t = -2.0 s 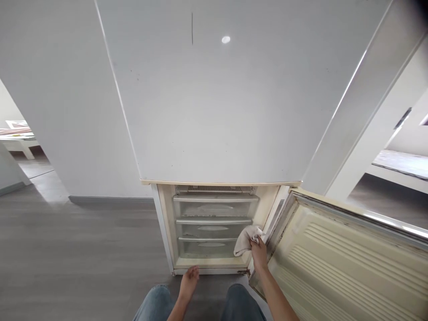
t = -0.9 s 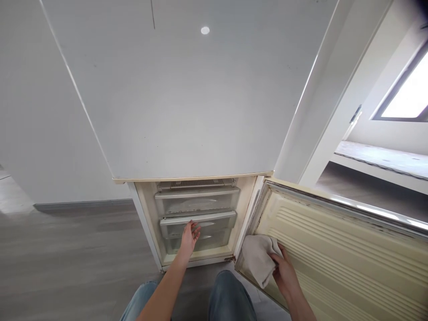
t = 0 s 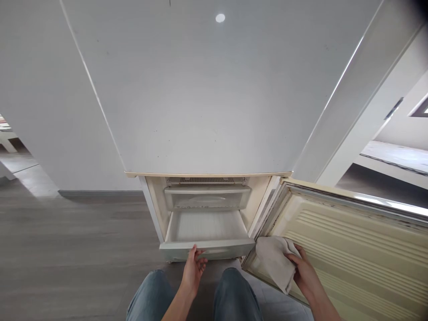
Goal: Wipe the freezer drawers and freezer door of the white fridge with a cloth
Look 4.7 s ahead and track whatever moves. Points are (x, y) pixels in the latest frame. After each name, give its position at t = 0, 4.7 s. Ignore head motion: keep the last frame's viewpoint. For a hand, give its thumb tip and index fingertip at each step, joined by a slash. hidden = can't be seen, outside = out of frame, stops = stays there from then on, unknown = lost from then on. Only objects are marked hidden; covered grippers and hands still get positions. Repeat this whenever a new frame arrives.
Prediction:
left hand: (196, 244)/(200, 249) (165, 304)/(164, 272)

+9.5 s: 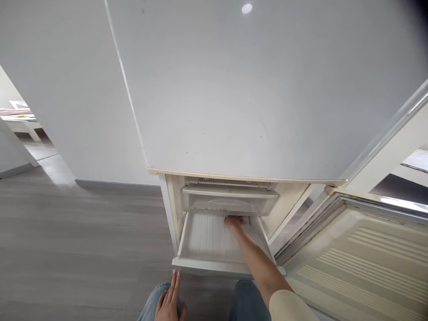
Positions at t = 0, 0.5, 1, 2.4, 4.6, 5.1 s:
off-white cloth: hidden (200, 222) (210, 226) (233, 223) hidden (243, 243)
right hand: (225, 219)/(228, 215) (198, 244)/(192, 225) (214, 236)/(211, 223) (234, 224)/(239, 217) unknown

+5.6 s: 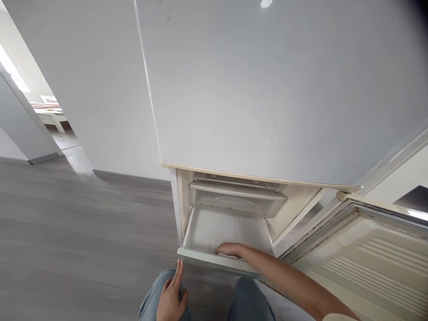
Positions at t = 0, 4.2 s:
translucent plastic freezer drawer: (229, 241) (227, 229)
left hand: (179, 290)/(181, 262) (194, 257)/(188, 239)
right hand: (212, 255)/(212, 257) (268, 245)/(276, 242)

